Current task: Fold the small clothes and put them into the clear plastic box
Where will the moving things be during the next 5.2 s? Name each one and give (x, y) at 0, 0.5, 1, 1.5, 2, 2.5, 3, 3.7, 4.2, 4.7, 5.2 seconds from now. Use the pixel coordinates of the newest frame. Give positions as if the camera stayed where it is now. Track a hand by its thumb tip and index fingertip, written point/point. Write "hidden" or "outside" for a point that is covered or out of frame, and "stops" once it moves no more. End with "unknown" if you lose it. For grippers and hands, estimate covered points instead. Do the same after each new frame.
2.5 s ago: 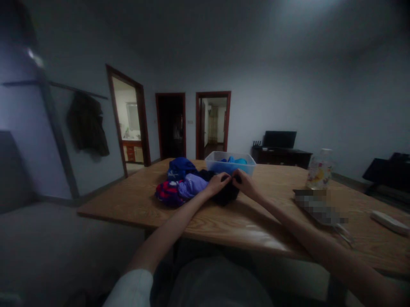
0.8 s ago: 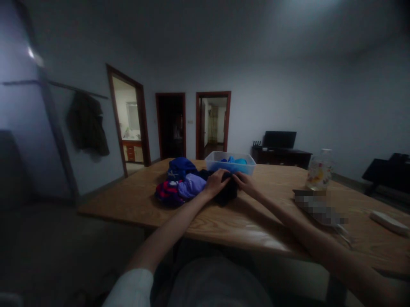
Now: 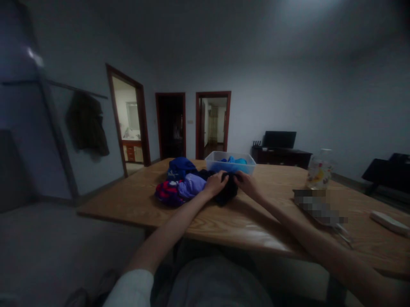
left hand: (228, 176)/(227, 174) (227, 177)/(227, 173) (225, 172)/(224, 173) (223, 174)/(221, 173) (229, 177)/(226, 176) (230, 181)/(226, 177) (226, 185)/(229, 179) (227, 181)/(227, 176) (229, 178)/(229, 175) (230, 179)/(228, 173) (231, 183)/(229, 172)

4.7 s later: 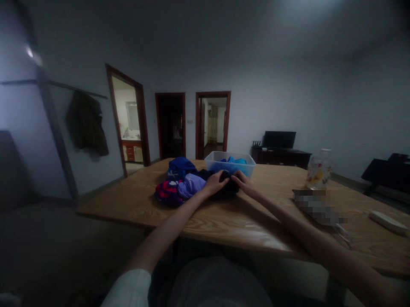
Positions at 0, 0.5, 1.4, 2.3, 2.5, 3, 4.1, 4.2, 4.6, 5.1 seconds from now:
right hand: (232, 177)/(234, 178) (231, 181)/(233, 178) (231, 182)/(230, 176) (230, 186)/(231, 182) (230, 186)/(230, 183) (235, 183)/(229, 178) (230, 177)/(232, 179) (229, 178)/(232, 177) (231, 182)/(232, 175) (227, 187)/(230, 169)

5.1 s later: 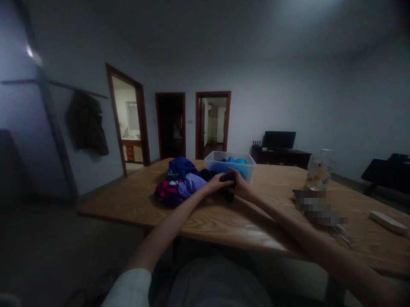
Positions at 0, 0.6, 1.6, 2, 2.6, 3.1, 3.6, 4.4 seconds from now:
left hand: (233, 183)/(231, 177) (230, 186)/(230, 175) (226, 175)/(230, 173) (232, 180)/(232, 176) (230, 191)/(226, 181) (229, 192)/(230, 183) (229, 193)/(232, 183) (224, 177)/(229, 176)
right hand: (227, 187)/(229, 169) (228, 183)/(228, 175) (232, 186)/(230, 175) (232, 188)/(224, 180) (233, 189)/(230, 177) (235, 185)/(229, 179) (236, 187)/(229, 179) unknown

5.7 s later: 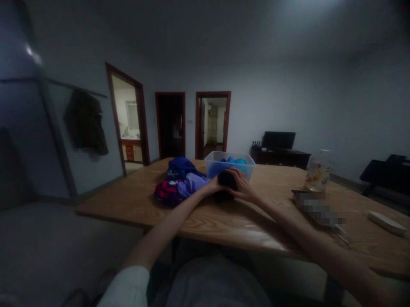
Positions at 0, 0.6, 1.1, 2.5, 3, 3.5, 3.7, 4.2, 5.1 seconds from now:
black garment: (226, 181) (231, 180) (229, 181) (233, 159) stops
lavender garment: (193, 184) (193, 184) (193, 184) (193, 184) (216, 185) (241, 187) (236, 187) (235, 194) (226, 189)
right hand: (227, 188)/(226, 171) (229, 186)/(230, 174) (230, 190)/(229, 173) (232, 187)/(226, 181) unknown

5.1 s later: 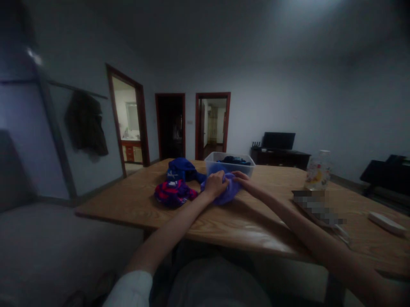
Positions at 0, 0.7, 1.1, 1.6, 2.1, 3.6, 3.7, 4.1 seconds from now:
left hand: (226, 179)/(225, 178) (226, 177)/(225, 175) (231, 182)/(232, 175) stops

